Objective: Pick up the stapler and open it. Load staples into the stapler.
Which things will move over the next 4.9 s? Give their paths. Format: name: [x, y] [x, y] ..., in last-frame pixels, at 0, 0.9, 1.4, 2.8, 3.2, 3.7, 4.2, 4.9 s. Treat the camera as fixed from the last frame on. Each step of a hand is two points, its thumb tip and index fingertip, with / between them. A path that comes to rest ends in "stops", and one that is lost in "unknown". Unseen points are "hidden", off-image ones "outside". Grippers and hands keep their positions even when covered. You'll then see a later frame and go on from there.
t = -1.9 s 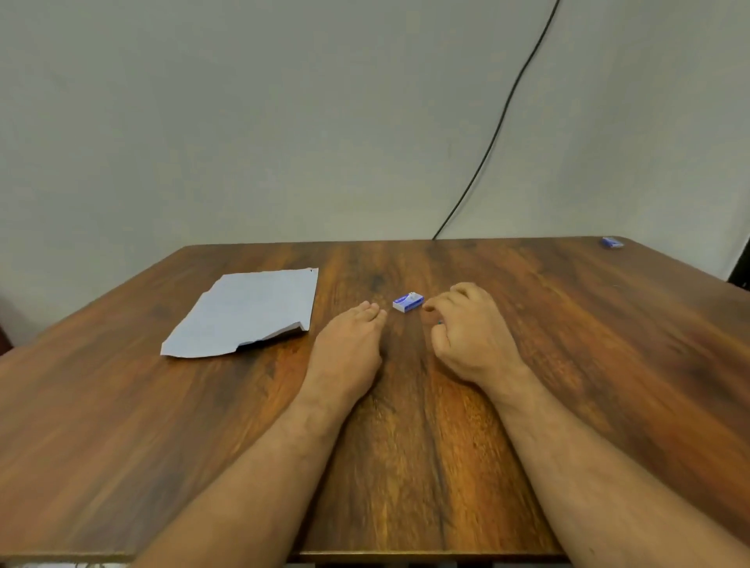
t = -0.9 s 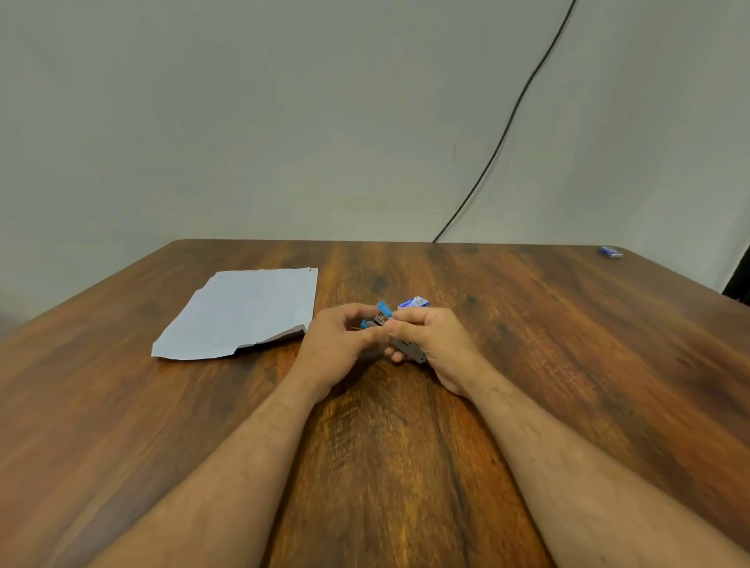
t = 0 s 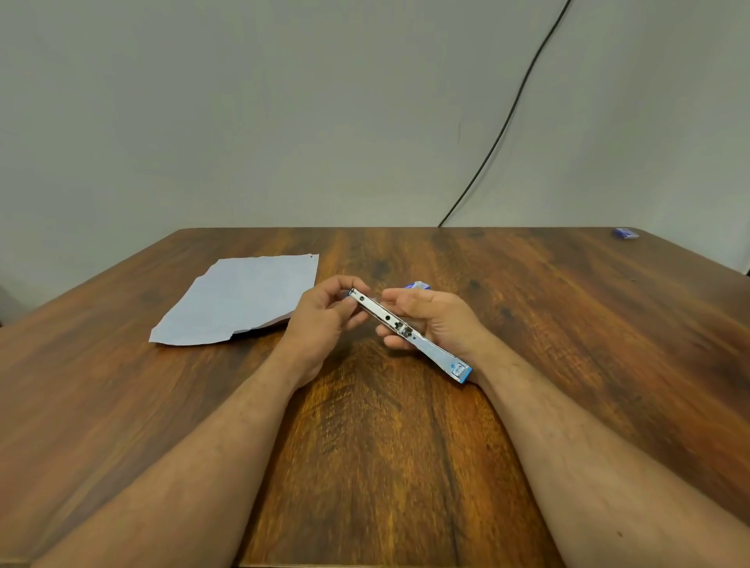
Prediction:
blue and metal stapler: [407, 333] [400, 316] [405, 306] [410, 319] stops
left hand: [350, 300]/[368, 291] [373, 301]/[387, 300] [401, 290]/[404, 274] [365, 301]/[365, 294] [372, 314]/[371, 308] [372, 317]/[375, 310] [373, 313]/[375, 303] [383, 321]/[385, 310]
right hand: [396, 298]/[383, 303] [424, 286]/[416, 286] [407, 307]/[404, 284] [449, 306]/[443, 286] [444, 311]/[440, 288] [443, 312]/[437, 290] [422, 304]/[411, 302] [386, 295]/[395, 312]

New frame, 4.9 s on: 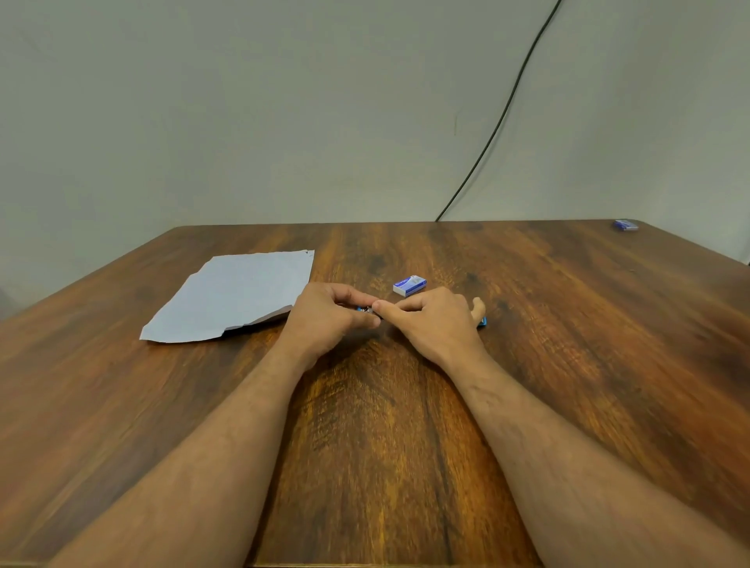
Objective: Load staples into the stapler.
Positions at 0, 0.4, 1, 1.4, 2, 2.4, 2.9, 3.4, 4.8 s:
right hand: [379, 289]/[390, 306] [386, 297]/[390, 317] [424, 302]/[416, 316] [409, 313]/[377, 295] [393, 317]/[365, 303] [397, 320]/[379, 307] [417, 315]/[386, 305] [417, 303]/[405, 295] [409, 293]/[405, 299]

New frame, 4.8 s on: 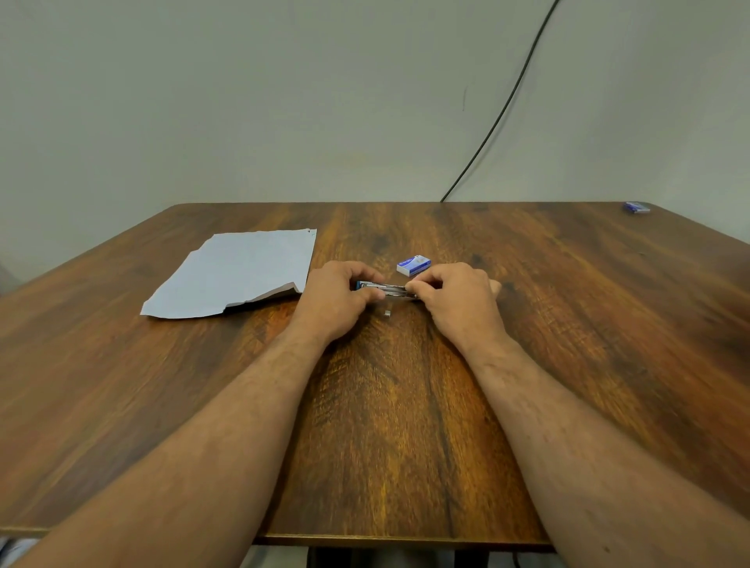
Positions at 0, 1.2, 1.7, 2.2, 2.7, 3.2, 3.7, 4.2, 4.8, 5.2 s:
blue and white staple box: [412, 266] [412, 266] [412, 266] [416, 263] [416, 257] [388, 268] [382, 290] [381, 283] [373, 282] [373, 281]
short piece of staples: [387, 313] [387, 313] [387, 297] [420, 258] [428, 258] [418, 261] [400, 277] hidden hidden hidden
left hand: [380, 288]/[385, 280] [370, 278]/[381, 278] [352, 285]/[375, 269] [412, 254]/[416, 243] [416, 262]/[407, 250] [392, 292]/[394, 266] [363, 303]/[392, 282] [369, 287]/[386, 270] [397, 295]/[387, 267] [387, 293]/[384, 268]
right hand: [414, 272]/[409, 279] [393, 300]/[387, 295] [386, 293]/[386, 293] [425, 262]/[416, 255] [432, 259]/[424, 251] [423, 264]/[413, 257] [407, 280]/[395, 275] [407, 274]/[399, 264] [396, 284]/[389, 272] [403, 282]/[402, 266]

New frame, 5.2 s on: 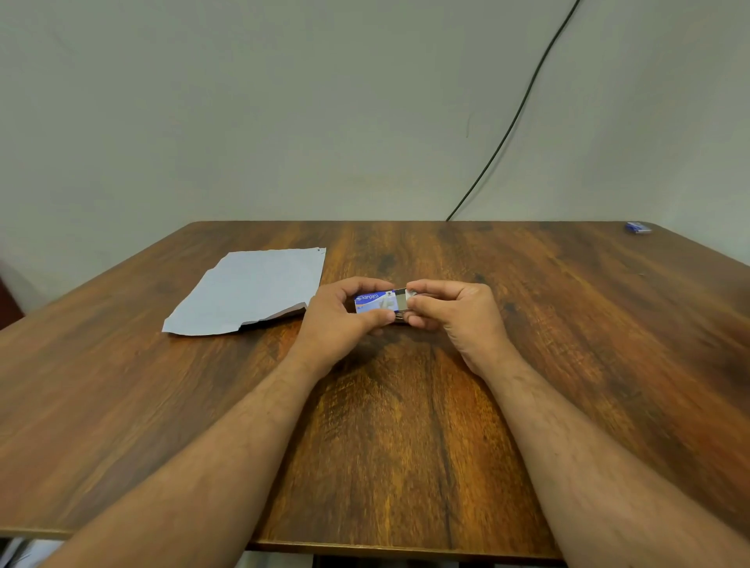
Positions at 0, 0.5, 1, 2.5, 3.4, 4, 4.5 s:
left hand: [393, 313]/[390, 289] [399, 316]/[392, 288] [402, 321]/[395, 308] [391, 322]/[393, 304] [394, 328]/[396, 310] [386, 316]/[384, 293] [389, 316]/[391, 296]
right hand: [408, 303]/[407, 288] [408, 303]/[407, 289] [399, 307]/[396, 298] [424, 312]/[391, 307] [402, 310]/[399, 312] [419, 293]/[415, 293] [420, 296]/[414, 300]

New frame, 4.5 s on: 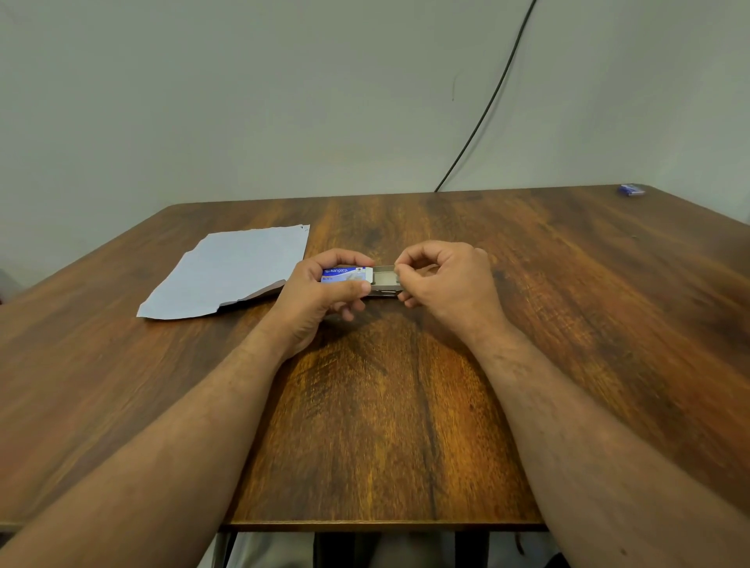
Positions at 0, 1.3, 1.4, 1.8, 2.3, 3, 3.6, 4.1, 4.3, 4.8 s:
left hand: [371, 287]/[373, 267] [367, 288]/[363, 258] [369, 286]/[363, 257] [369, 292]/[361, 256] [372, 294]/[364, 262] [376, 296]/[369, 266] [379, 299]/[376, 270] [369, 283]/[363, 261] stops
right hand: [403, 266]/[396, 269] [395, 265]/[388, 268] [393, 267]/[386, 269] [391, 267]/[386, 270] [396, 262]/[389, 266] [399, 269]/[394, 271] [390, 264]/[385, 267] [387, 266]/[384, 267] [388, 270]/[386, 271] [376, 274]/[376, 274]

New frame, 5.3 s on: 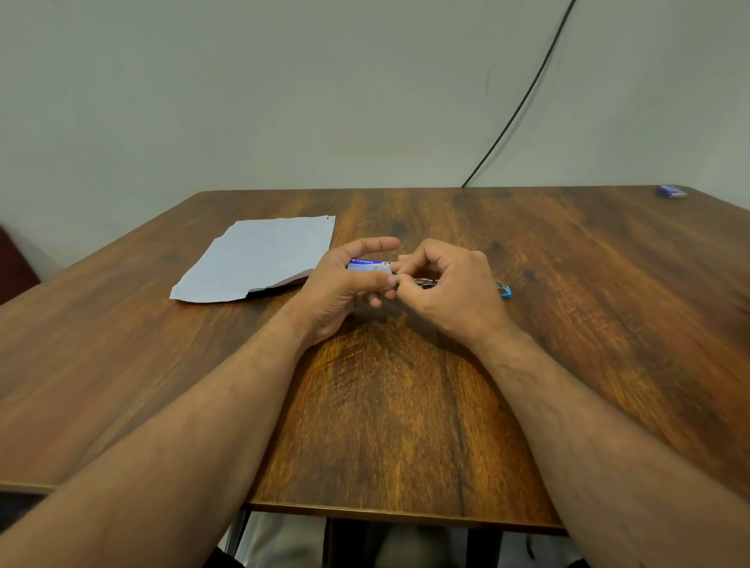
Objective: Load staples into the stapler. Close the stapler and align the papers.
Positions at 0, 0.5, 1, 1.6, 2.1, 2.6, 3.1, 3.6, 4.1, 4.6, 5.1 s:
blue and white staple box: [369, 267] [363, 263] [367, 266] [374, 264] [364, 265] [394, 248] [423, 254] [410, 255] stops
long strip of staples: hidden [393, 280] [394, 272] [411, 265] [419, 263] [435, 271] [436, 268] [434, 251] [418, 263] [404, 247] [425, 263]
left hand: [393, 283]/[398, 246] [387, 278]/[388, 238] [398, 281]/[399, 247] [375, 280]/[396, 243] [388, 272]/[388, 249] [405, 261]/[401, 229] [420, 264]/[419, 246] [432, 243]/[431, 235] [414, 258]/[411, 247] [400, 250]/[402, 238] [388, 253]/[394, 238]
right hand: [398, 274]/[403, 275] [399, 273]/[402, 275] [401, 267]/[403, 268] [414, 260]/[414, 255] [419, 252]/[422, 243] [441, 249]/[438, 231] [444, 243]/[444, 237] [442, 249]/[432, 234] [428, 258]/[415, 245] [407, 247]/[404, 235] [419, 264]/[417, 257]

